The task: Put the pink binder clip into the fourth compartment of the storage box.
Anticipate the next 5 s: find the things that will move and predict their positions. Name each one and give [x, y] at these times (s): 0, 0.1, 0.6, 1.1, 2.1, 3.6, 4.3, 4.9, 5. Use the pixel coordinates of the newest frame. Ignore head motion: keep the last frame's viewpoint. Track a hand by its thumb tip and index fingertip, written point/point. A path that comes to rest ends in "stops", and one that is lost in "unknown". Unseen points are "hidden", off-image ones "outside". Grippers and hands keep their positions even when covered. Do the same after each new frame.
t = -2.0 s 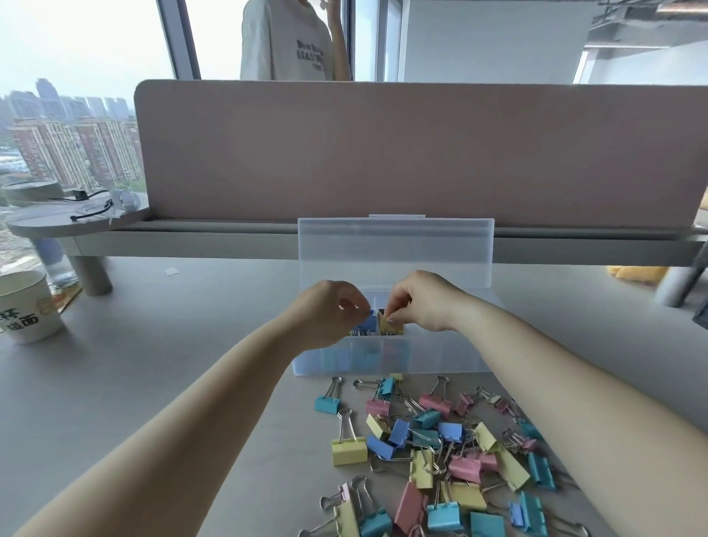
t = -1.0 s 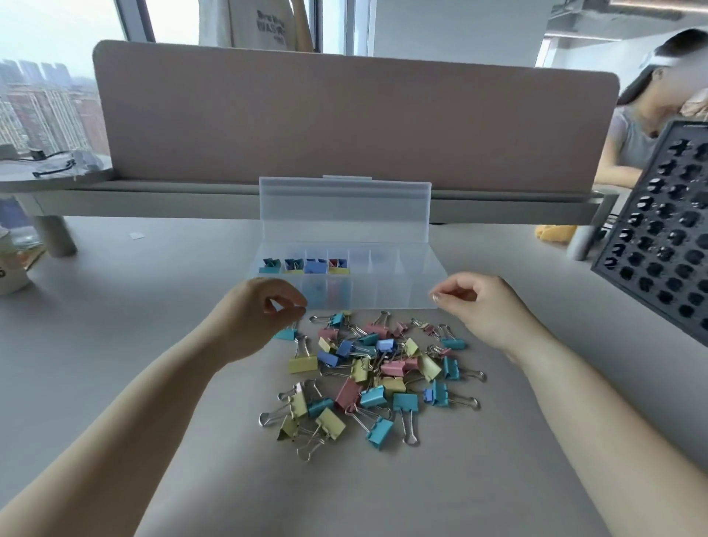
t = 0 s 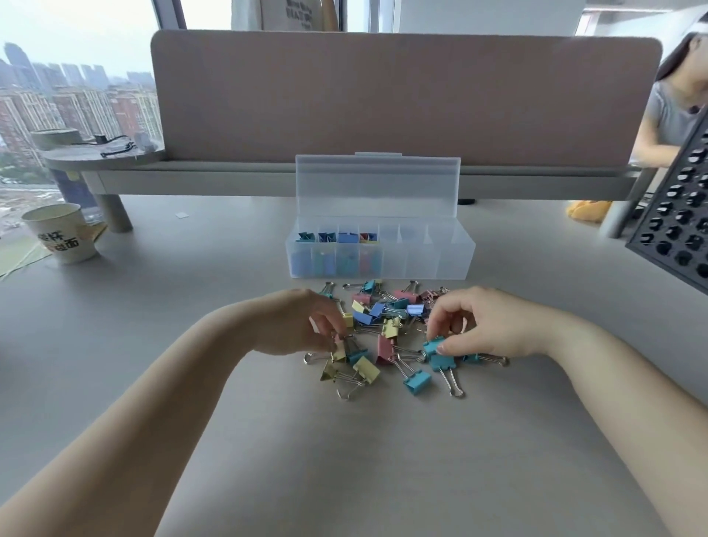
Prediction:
left hand: [339, 345]/[351, 337] [337, 339]/[351, 333] [344, 338]/[345, 331] [360, 293]/[382, 298] [380, 312]/[393, 295] [440, 321]/[434, 298] [391, 280]/[384, 282] [388, 292]/[391, 292] [380, 286]/[388, 288]
right hand: [435, 348]/[429, 338] [438, 350]/[435, 343] [442, 301]/[436, 298] [452, 360]/[453, 347] [463, 292]/[451, 287] [442, 305]/[412, 285] [427, 294]/[422, 295] [419, 298]/[416, 301] [419, 304]/[417, 302]

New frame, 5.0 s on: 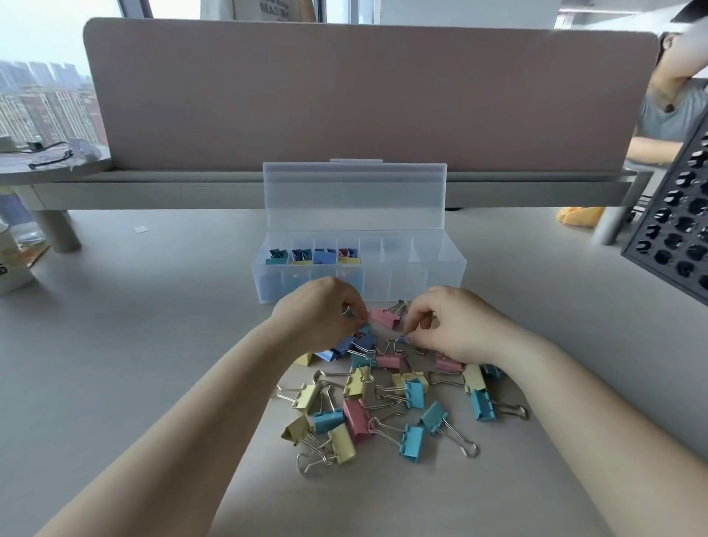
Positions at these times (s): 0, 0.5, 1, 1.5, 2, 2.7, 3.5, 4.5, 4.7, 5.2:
bunch of small binder clips: hidden hidden hidden hidden hidden hidden [465, 294] [509, 313] [505, 314] [496, 317]
left hand: [360, 314]/[369, 315] [390, 362]/[394, 353] [373, 334]/[377, 329] [344, 319]/[341, 319] [348, 320]/[356, 322] [363, 331]/[363, 331] [353, 328]/[356, 334] [386, 309]/[379, 324] [399, 292]/[403, 301] [429, 294]/[452, 289]
right hand: [405, 333]/[403, 331] [399, 323]/[406, 328] [404, 327]/[416, 331] [414, 327]/[423, 336] [415, 362]/[421, 349] [419, 349]/[419, 349] [457, 292]/[472, 313] [498, 309]/[504, 307] [482, 336]/[498, 335] [465, 341]/[468, 337]

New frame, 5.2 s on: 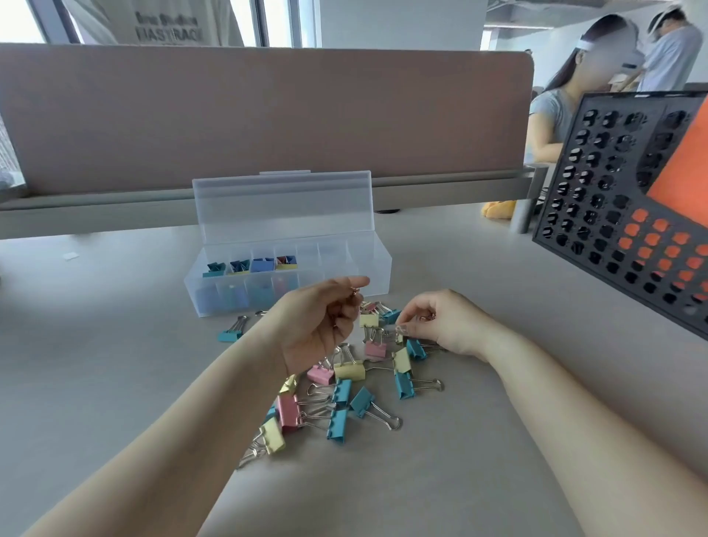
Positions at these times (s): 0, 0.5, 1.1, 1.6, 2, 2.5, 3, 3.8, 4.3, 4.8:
bunch of small binder clips: [418, 305] [411, 309] [436, 312] hidden hidden hidden hidden [389, 300] [359, 299] [346, 291]
left hand: [352, 290]/[372, 283] [393, 316]/[396, 315] [359, 277]/[364, 285] [309, 270]/[321, 284] [335, 308]/[337, 302] [364, 303]/[368, 297] [365, 309]/[348, 298] [265, 270]/[273, 271] [222, 273]/[218, 301] [262, 347]/[260, 329]
right hand: [394, 329]/[396, 325] [407, 307]/[418, 313] [419, 294]/[414, 298] [376, 302]/[379, 303] [366, 305]/[375, 306] [373, 286]/[371, 292] [367, 305]/[373, 304] [361, 290]/[364, 289] [337, 313]/[339, 304] [326, 279]/[331, 281]

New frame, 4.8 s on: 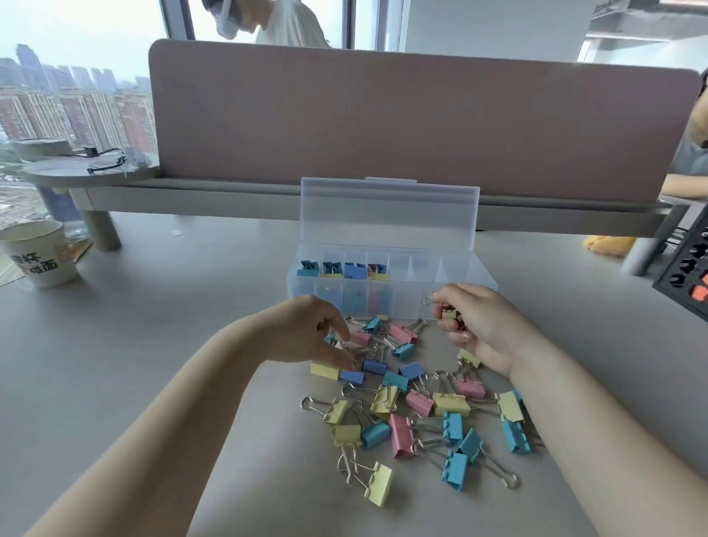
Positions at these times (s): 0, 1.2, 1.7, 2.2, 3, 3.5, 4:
bunch of small binder clips: [450, 316] hidden hidden hidden hidden [409, 302] hidden
left hand: [358, 359]/[353, 338] [351, 347]/[360, 330] [341, 326]/[338, 313] [354, 276]/[356, 310] [350, 287]/[365, 292] [378, 241]/[409, 250] [392, 213]/[433, 229]
right hand: [429, 298]/[436, 303] [389, 308]/[386, 321] [402, 311]/[393, 314] [392, 332]/[398, 335] [396, 314]/[393, 323] unknown

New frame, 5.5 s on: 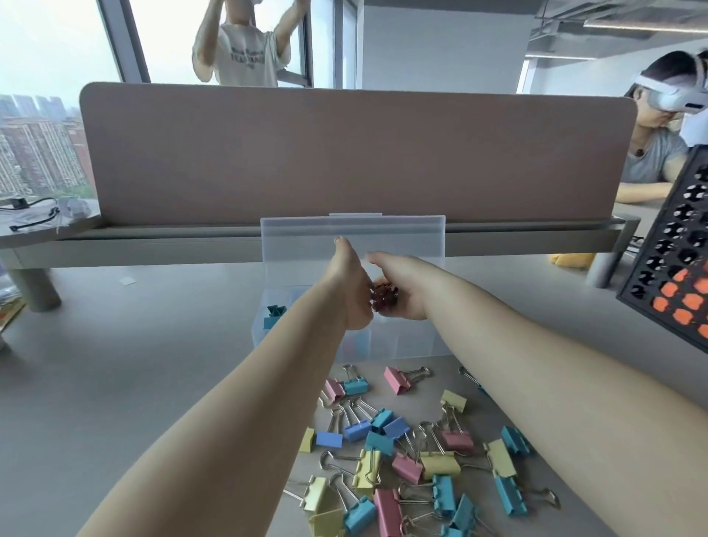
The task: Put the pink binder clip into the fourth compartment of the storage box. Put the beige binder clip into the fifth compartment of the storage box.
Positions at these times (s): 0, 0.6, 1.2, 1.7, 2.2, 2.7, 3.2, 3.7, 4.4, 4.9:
bunch of small binder clips: [383, 296] [370, 317] hidden hidden hidden hidden hidden hidden hidden hidden
pink binder clip: [396, 380] [396, 380] [396, 380] [396, 380] [399, 371] [448, 439] [436, 432] [450, 403] [486, 420] [464, 446]
pink binder clip: [388, 513] [388, 513] [388, 513] [388, 513] [388, 513] [388, 513] [386, 450] [422, 381] [465, 419] [449, 440]
yellow binder clip: [306, 440] [306, 440] [306, 440] [306, 440] [306, 440] [291, 428] [273, 414] [310, 409] hidden hidden
left hand: [360, 233]/[373, 289] [344, 234]/[363, 289] [298, 351]/[297, 347] [289, 382]/[287, 369] [308, 425]/[282, 416] [320, 430]/[286, 420] [293, 400]/[283, 399] [308, 422]/[323, 394] [371, 531]/[377, 450] [353, 471]/[365, 421]
right hand: [364, 259]/[362, 279] [379, 238]/[373, 281] [459, 353]/[454, 357] [442, 382]/[432, 380] [390, 374]/[389, 353] [400, 495]/[391, 459] [384, 487]/[382, 453] [423, 379]/[397, 392] [444, 460]/[428, 447] [445, 476]/[400, 450]

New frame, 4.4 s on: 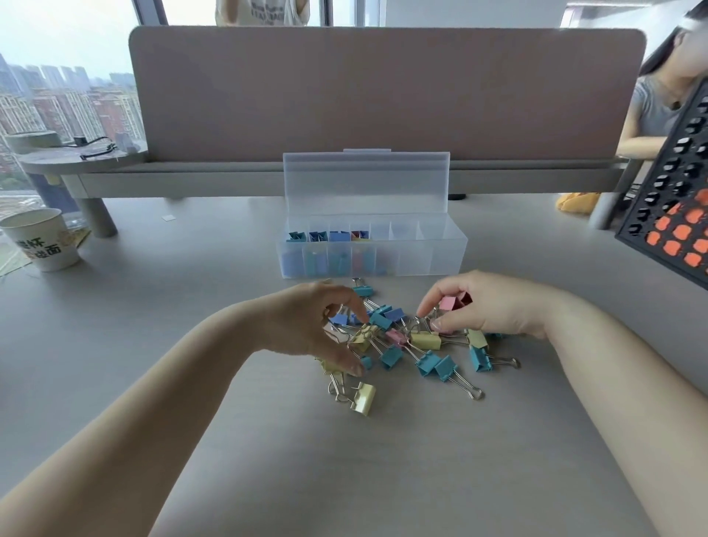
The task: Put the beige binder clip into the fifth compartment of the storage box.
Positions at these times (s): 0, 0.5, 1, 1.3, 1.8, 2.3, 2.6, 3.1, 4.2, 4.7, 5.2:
pink binder clip: [462, 300] [446, 326] [464, 289] [492, 297] [514, 279] [503, 306] [509, 307] [482, 279] [440, 279] [462, 283] [452, 269]
pink binder clip: [447, 302] [435, 324] [447, 289] [467, 286] [501, 280] [492, 312] [498, 313] [469, 280] [425, 283] [448, 292] [438, 273]
yellow binder clip: hidden hidden hidden hidden [310, 290] [289, 279] [277, 274] [326, 289] hidden hidden [354, 292]
yellow binder clip: [362, 337] [362, 337] [368, 333] [349, 291] [330, 264] [300, 270] [286, 263] [342, 279] hidden hidden hidden
yellow binder clip: [426, 341] [422, 341] [420, 292] [452, 276] [482, 284] [479, 319] [488, 322] [447, 288] [408, 292] [433, 304] [418, 277]
pale yellow binder clip: [477, 339] [477, 339] [477, 339] [477, 339] [477, 339] [477, 339] [471, 338] [433, 297] [394, 302] [421, 314] [385, 298]
left hand: [366, 366]/[374, 321] [356, 339]/[367, 306] [367, 341]/[372, 318] [368, 303]/[363, 301] [333, 262]/[341, 269] [312, 239]/[324, 253] [293, 230]/[310, 251] [355, 265]/[370, 273] [392, 290]/[406, 302] [393, 300]/[399, 303] [390, 312]/[397, 290]
right hand: [427, 330]/[415, 320] [429, 346]/[394, 328] [423, 308]/[415, 292] [453, 284]/[454, 292] [469, 312]/[471, 293] [468, 347]/[462, 326] [478, 353]/[469, 329] [435, 311]/[432, 294] [394, 321]/[389, 293] [429, 330]/[419, 312] [397, 296]/[394, 280]

